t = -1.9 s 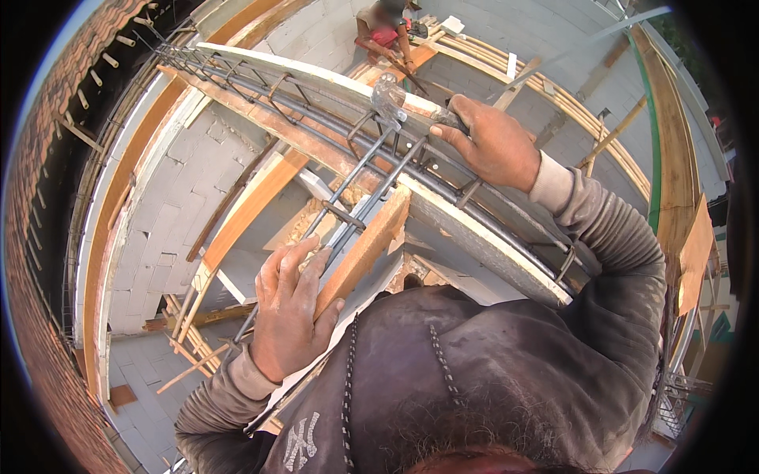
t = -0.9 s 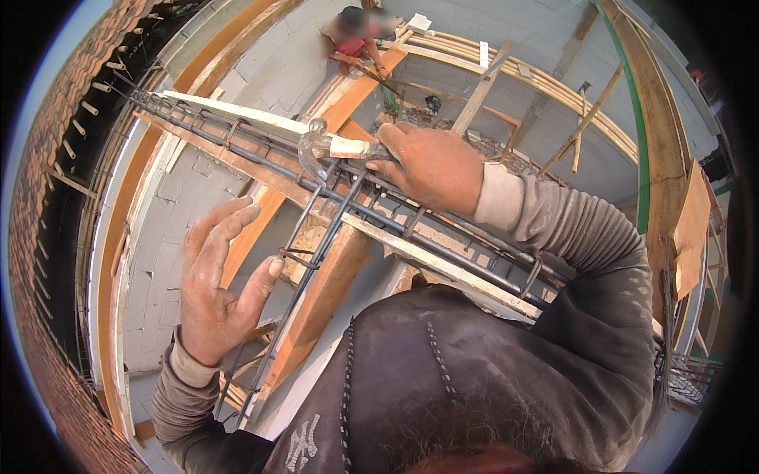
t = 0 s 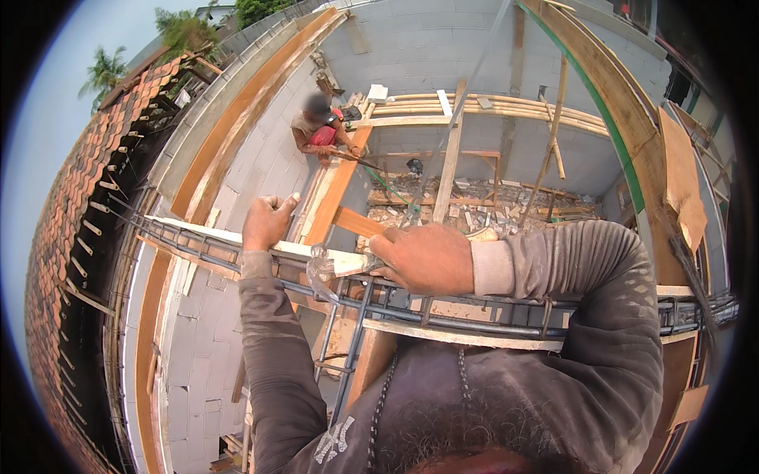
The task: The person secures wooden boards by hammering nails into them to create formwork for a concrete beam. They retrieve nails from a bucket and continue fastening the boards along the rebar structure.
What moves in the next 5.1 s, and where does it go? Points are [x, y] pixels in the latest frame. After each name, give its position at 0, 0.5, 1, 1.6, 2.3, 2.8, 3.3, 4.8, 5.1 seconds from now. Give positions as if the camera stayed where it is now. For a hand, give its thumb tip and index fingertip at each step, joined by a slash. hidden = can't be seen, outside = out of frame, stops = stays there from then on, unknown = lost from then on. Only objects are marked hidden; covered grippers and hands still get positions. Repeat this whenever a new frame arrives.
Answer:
claw hammer with wooden handle: [361, 263] [362, 260] [363, 259] [362, 259] [360, 256] [369, 257] [370, 256] [385, 241] [389, 234]
left hand: [297, 196]/[285, 217] [288, 191]/[281, 211] [288, 190]/[281, 208] [288, 190]/[282, 211] [285, 189]/[281, 210] [292, 189]/[285, 209] [293, 188]/[286, 207] [302, 184]/[296, 198] [304, 183]/[298, 198]
right hand: [392, 271]/[393, 250] [382, 274]/[392, 250] [384, 274]/[393, 250] [382, 274]/[391, 250] [380, 273]/[391, 251] [387, 270]/[401, 249] [390, 267]/[399, 243] [398, 253]/[403, 235] [399, 248]/[406, 233]

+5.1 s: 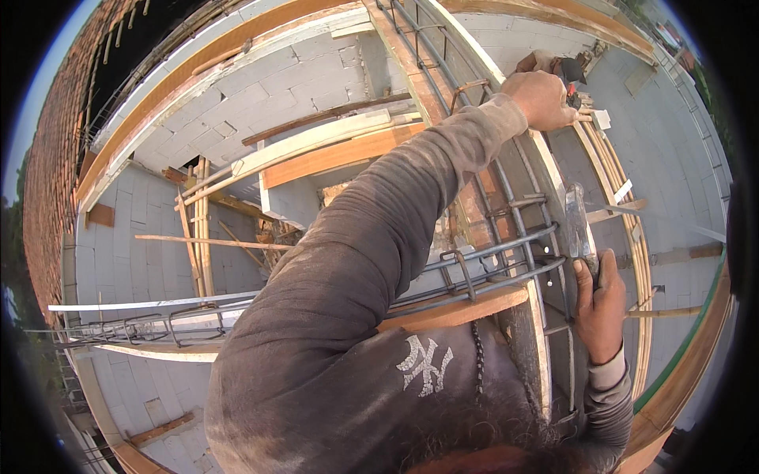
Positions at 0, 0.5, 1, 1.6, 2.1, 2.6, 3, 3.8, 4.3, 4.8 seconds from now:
claw hammer with wooden handle: [587, 246] [595, 247] [582, 256] [562, 243] [564, 240] [563, 242] [568, 241] stops
left hand: [573, 120]/[549, 115] [579, 121]/[555, 115] [579, 116]/[574, 109] [561, 104]/[535, 103] [557, 103]/[534, 101] [560, 108]/[534, 106] [563, 110]/[537, 107] [568, 113]/[546, 107] stops
right hand: [582, 264]/[593, 262] [589, 265]/[597, 269] [573, 275]/[590, 272] [562, 270]/[575, 268] [561, 269]/[578, 264] [562, 269]/[575, 263] [565, 266]/[578, 262] stops

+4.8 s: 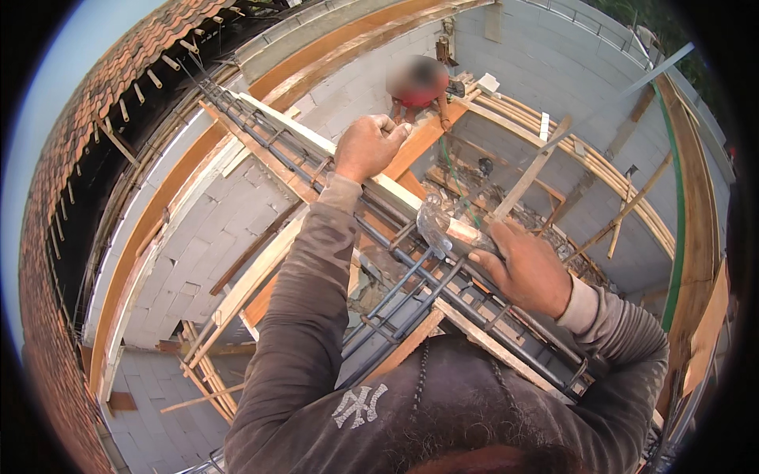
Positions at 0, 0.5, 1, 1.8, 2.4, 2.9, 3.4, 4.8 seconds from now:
claw hammer with wooden handle: [472, 237] [470, 235] [466, 237] [464, 236] [463, 237] [462, 237] [464, 235] [511, 208]
right hand: [479, 258]/[494, 241] [478, 258]/[496, 243] [477, 257]/[494, 244] [474, 260]/[490, 243] [474, 260]/[491, 243] [473, 259]/[490, 243] [474, 258]/[492, 243] [511, 240]/[530, 211]

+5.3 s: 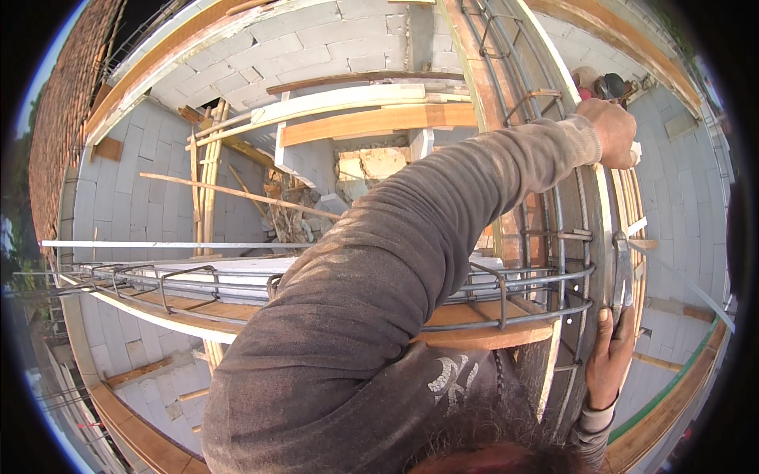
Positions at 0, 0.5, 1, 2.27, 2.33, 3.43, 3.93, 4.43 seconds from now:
claw hammer with wooden handle: [623, 288] [622, 287] [622, 287] [595, 286] [597, 286] [594, 281] [606, 277] [626, 237]
left hand: [629, 162]/[610, 144] [629, 160]/[610, 142] [628, 160]/[612, 147] [623, 154]/[599, 138] [623, 153]/[599, 137] [622, 152]/[596, 137] [632, 141]/[618, 132] [279, 295]/[250, 227]
right hand: [606, 314]/[625, 305] [605, 314]/[624, 304] [606, 313]/[624, 304] [589, 309]/[598, 303] [589, 309]/[599, 303] [586, 306]/[596, 304] [601, 299]/[609, 293] [618, 273]/[627, 255]

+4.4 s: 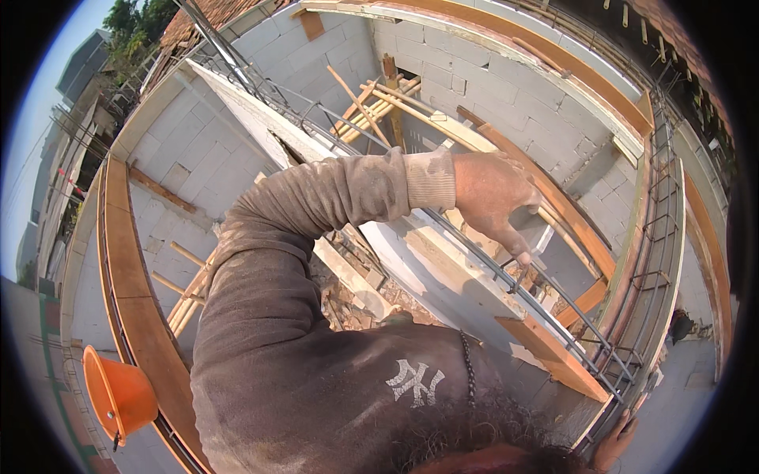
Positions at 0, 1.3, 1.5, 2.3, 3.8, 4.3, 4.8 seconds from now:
claw hammer with wooden handle: [642, 397] [300, 109] [302, 112] [175, 109] [276, 169] [205, 145] [164, 86]
left hand: [519, 263]/[521, 207] [342, 222]/[343, 197] [198, 193]/[193, 190] [121, 256]/[111, 259] [124, 270]/[107, 272] [116, 284]/[114, 293] [105, 277]/[104, 289]
right hand: [625, 415]/[632, 412] [308, 114]/[307, 103] [307, 118]/[308, 107] [147, 134]/[155, 126] [274, 172]/[283, 169] [203, 148]/[210, 150] [157, 84]/[162, 86]

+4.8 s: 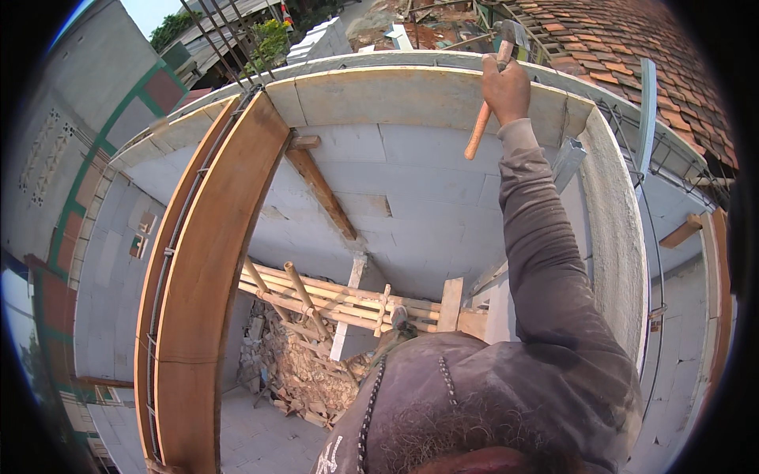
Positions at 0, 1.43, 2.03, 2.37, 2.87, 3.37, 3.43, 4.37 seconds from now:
claw hammer with wooden handle: [496, 81] [527, 90] [536, 100] [527, 91] [526, 88] stops
left hand: [150, 447]/[146, 452] [348, 76]/[344, 91] [346, 77]/[339, 92] [344, 77]/[338, 93] [352, 78]/[343, 91] stops
right hand: [486, 59]/[489, 69] [510, 96]/[510, 98] [514, 106]/[515, 113] [507, 99]/[509, 100] [508, 94]/[510, 96] stops

